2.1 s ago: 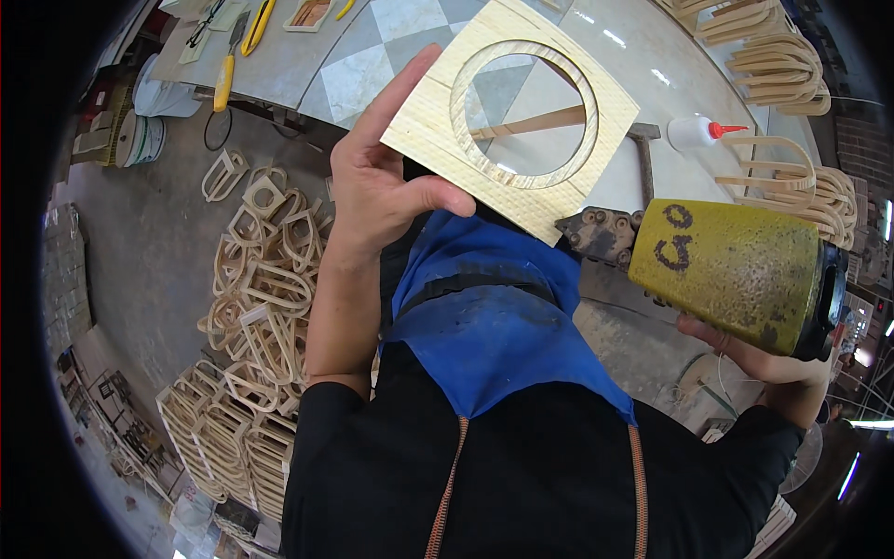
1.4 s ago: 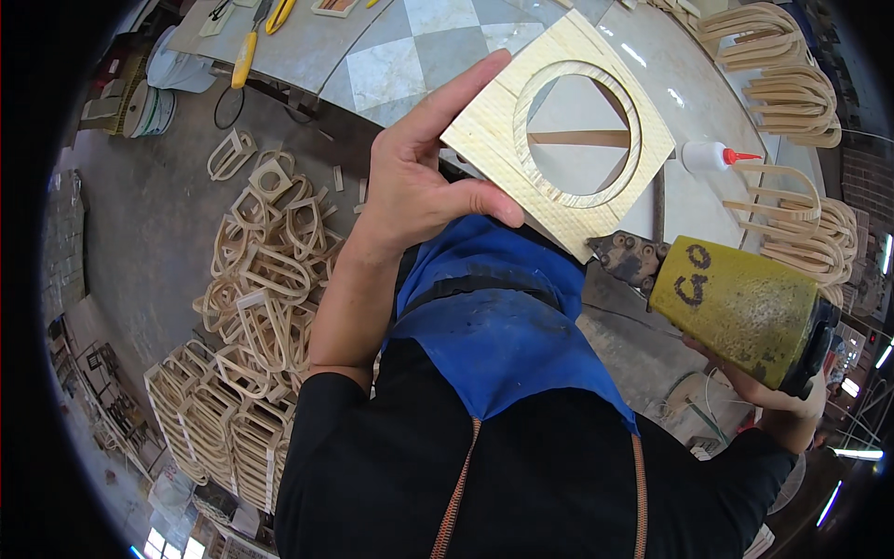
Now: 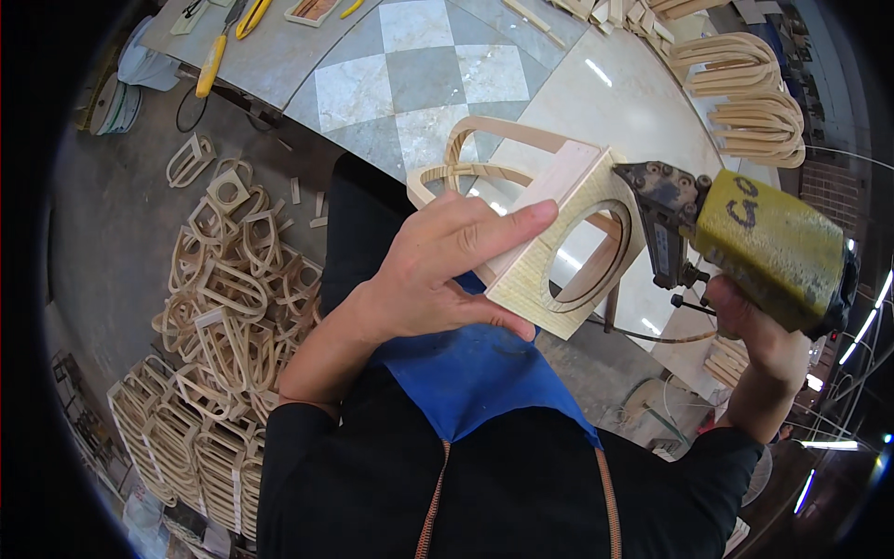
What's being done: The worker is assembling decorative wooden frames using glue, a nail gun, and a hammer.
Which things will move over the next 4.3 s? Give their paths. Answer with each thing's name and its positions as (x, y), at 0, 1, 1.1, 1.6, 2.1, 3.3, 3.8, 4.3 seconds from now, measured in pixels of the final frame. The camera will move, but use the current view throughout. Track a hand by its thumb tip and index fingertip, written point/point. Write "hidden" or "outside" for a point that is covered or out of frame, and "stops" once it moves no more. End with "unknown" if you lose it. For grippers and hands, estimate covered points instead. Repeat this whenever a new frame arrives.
arched wooden frame with square base: (538, 217) (527, 202) (526, 200) (535, 209) (537, 210) (470, 163) (462, 157) (479, 163)
yellow pneumatic nail gun: (754, 245) (771, 302) (768, 295) (762, 303) (761, 296) (683, 276) (669, 279) (665, 262)
left hand: (531, 335)/(555, 214) (558, 331)/(575, 262) (549, 318)/(575, 259) (544, 314)/(576, 256) (550, 325)/(571, 257) (506, 259)/(536, 218) (493, 235)/(529, 181) (481, 240)/(433, 185)
right hand: (721, 293)/(731, 242) (707, 343)/(730, 290) (711, 347)/(734, 284) (685, 341)/(698, 287) (691, 342)/(701, 283) (667, 294)/(679, 288) (657, 289)/(663, 299) (657, 273)/(670, 266)

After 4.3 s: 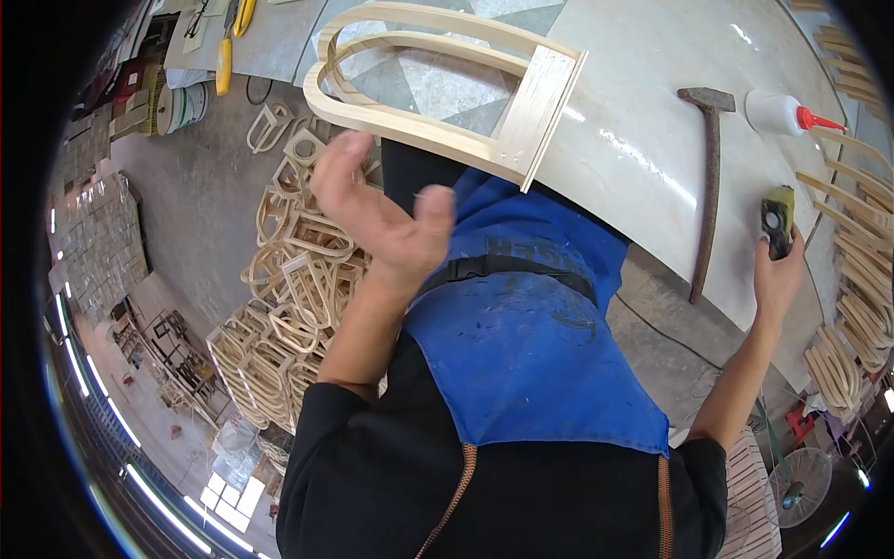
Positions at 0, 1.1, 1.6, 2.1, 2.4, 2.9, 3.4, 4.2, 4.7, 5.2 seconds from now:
arched wooden frame with square base: (450, 91) (540, 29) (538, 23) (537, 26) (548, 22) (546, 12) outside (547, 31) (550, 49) (582, 92)
hammer with dark handle: (711, 175) (671, 203) (629, 165) (649, 158) (637, 151) (651, 115) (721, 202) (712, 170) (721, 204) (721, 204)
left hand: (469, 189)/(392, 132) (569, 134)/(558, 116) (569, 120)/(556, 105) (569, 120)/(556, 109) (569, 120)/(557, 109) (568, 120)/(559, 106) (568, 135)/(569, 110) (550, 215)/(571, 144) (520, 221)/(548, 131) (478, 182)/(543, 120)
right hand: (766, 233)/(782, 226) (646, 271)/(652, 243) (624, 243)/(636, 193) (648, 243)/(669, 193) (641, 240)/(644, 182) (655, 210)/(654, 154) (687, 258)/(710, 227) (703, 225)/(719, 194) (654, 216)/(672, 191) (620, 201)/(629, 177)

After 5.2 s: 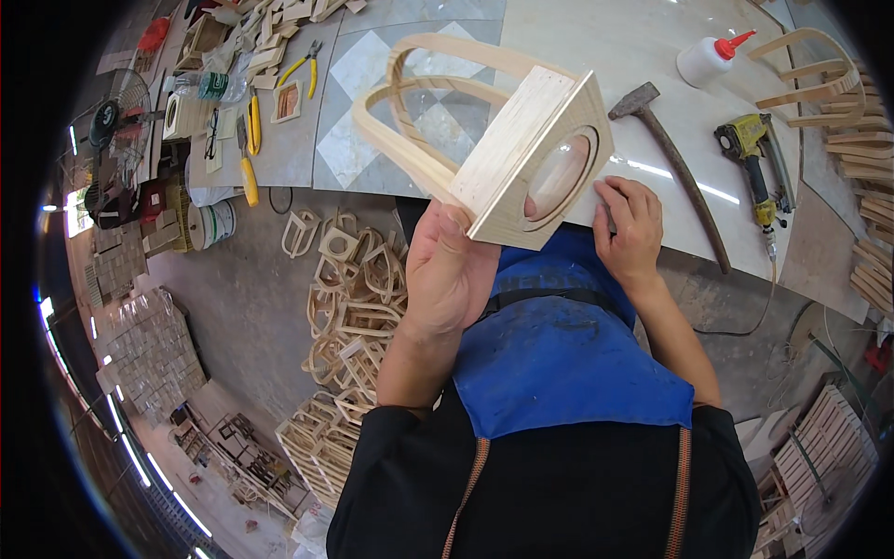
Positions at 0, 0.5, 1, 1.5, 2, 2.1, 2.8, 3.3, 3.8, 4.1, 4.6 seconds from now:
arched wooden frame with square base: (489, 137) (508, 168) (512, 167) (536, 161) (537, 183) (539, 189) (549, 194) (541, 176) (531, 166) stops
hammer with dark handle: (673, 159) (673, 159) (673, 159) (673, 159) (673, 159) (673, 159) (673, 159) (655, 150) (552, 114) (510, 121) (532, 116)
left hand: (449, 222)/(486, 166) (519, 195)/(535, 140) (540, 174)/(549, 108) (506, 159)/(543, 104) (463, 161)/(508, 131) (463, 165)/(508, 139) (498, 127)/(522, 133) (503, 133)/(526, 150) (518, 137)/(536, 152) stops
right hand: (604, 209)/(602, 185) (628, 191)/(604, 169) (604, 202)/(593, 172) (592, 199)/(576, 182) (596, 211)/(577, 194) (600, 211)/(580, 194) (743, 166)/(751, 150) (696, 178)/(698, 163) (666, 218)/(668, 141) (646, 204)/(631, 130) (657, 212)/(646, 140)

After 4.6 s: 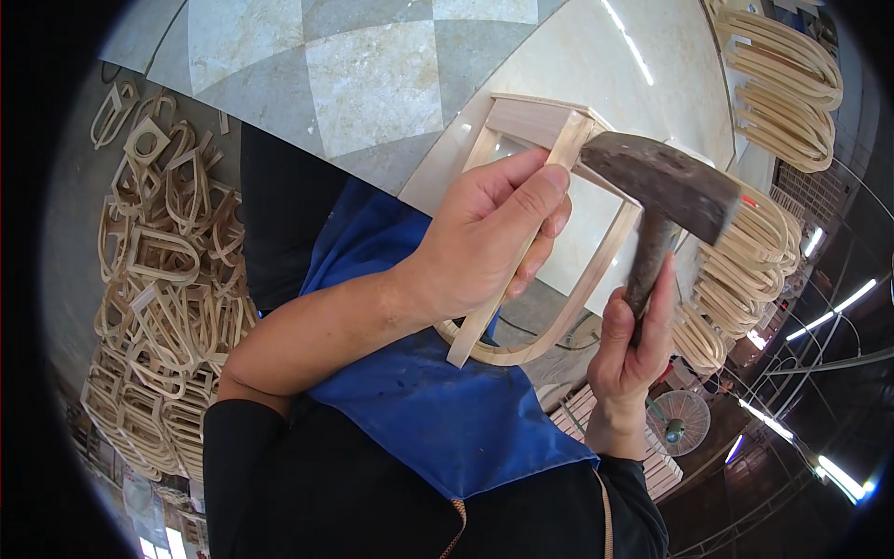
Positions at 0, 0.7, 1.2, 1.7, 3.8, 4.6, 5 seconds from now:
arched wooden frame with square base: (548, 221) (546, 221) (556, 233) (599, 213) (525, 201) (583, 225) (554, 226)
hammer with dark handle: (655, 235) (674, 243) (669, 258) (693, 299) (708, 298) (719, 294) (717, 290)
left hand: (557, 174)/(562, 210) (556, 172)/(560, 211) (562, 175)/(567, 205) (631, 316)/(614, 301) (544, 296)/(555, 286) (551, 374)/(566, 323) (600, 248)/(619, 187)
right hand: (616, 306)/(657, 257) (624, 312)/(668, 264) (621, 283)/(645, 260) (603, 238)/(624, 219) stops

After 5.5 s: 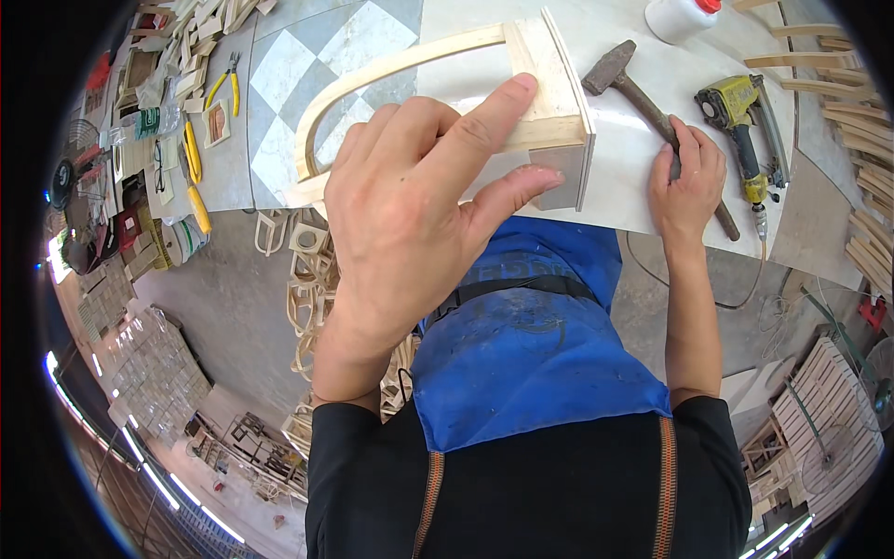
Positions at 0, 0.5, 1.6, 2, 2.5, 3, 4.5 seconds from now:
arched wooden frame with square base: (461, 119) (481, 201) (488, 212) (491, 206) (449, 147) (462, 167) (510, 215)
yellow pneumatic nail gun: (739, 123) (739, 123) (739, 123) (739, 123) (739, 123) (739, 123) (752, 185)
hammer with dark handle: (650, 112) (664, 113) (611, 156) (682, 146) (658, 132) (653, 130) (660, 149)
left hand: (533, 180)/(517, 91) (508, 136)/(485, 101) (516, 153)/(500, 109) (522, 151)/(500, 106) (521, 199)/(511, 102) (533, 210)/(518, 116) (534, 159)/(500, 125)
right hand: (668, 149)/(674, 120) (682, 170)/(674, 154) (650, 220)/(638, 158) (676, 208)/(683, 159) (676, 169)/(678, 137) (667, 170)/(670, 137) (741, 251)/(733, 176)

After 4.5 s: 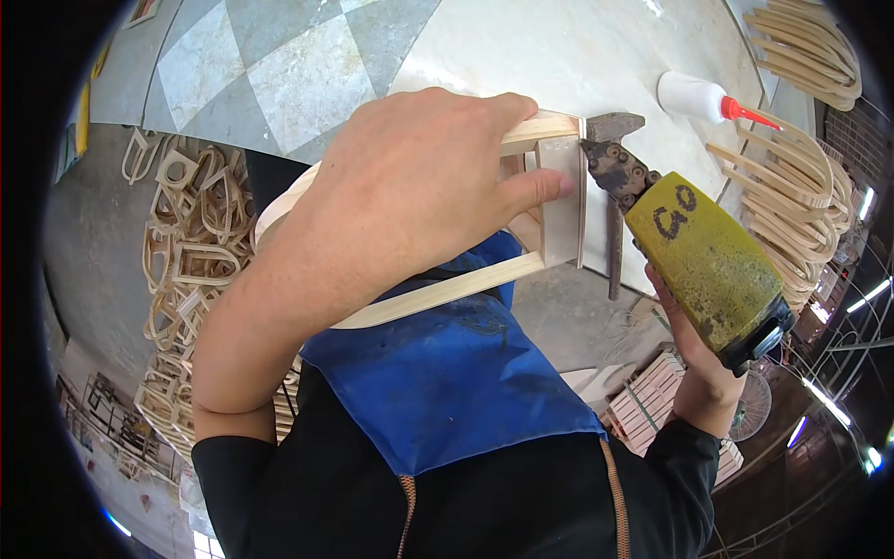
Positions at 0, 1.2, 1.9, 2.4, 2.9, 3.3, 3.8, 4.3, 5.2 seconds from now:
arched wooden frame with square base: (482, 224) (477, 227) (457, 211) (431, 122) (413, 169) (415, 163) (421, 163) (428, 136) (429, 147)
yellow pneumatic nail gun: (694, 259) (673, 274) (725, 284) (701, 242) (694, 233) (692, 235) (668, 191) (668, 205) (668, 205)
hammer with dark handle: (615, 217) (615, 217) (615, 217) (615, 217) (615, 217) (615, 217) (615, 217) (634, 222) (637, 410)
left hand: (550, 184)/(506, 123) (523, 179)/(510, 129) (533, 203)/(535, 130) (522, 200)/(582, 111) (487, 225)/(522, 168) (491, 222)/(528, 166) (493, 222)/(531, 164) (506, 190)/(553, 132) (536, 199)/(572, 124)
right hand: (661, 300)/(680, 245) (641, 293)/(651, 237) (653, 302)/(672, 258) (687, 249)/(692, 248) (677, 242)/(682, 236) (675, 242)/(679, 238) (658, 220)/(681, 210) (610, 226)/(620, 206) (635, 299)/(669, 263)

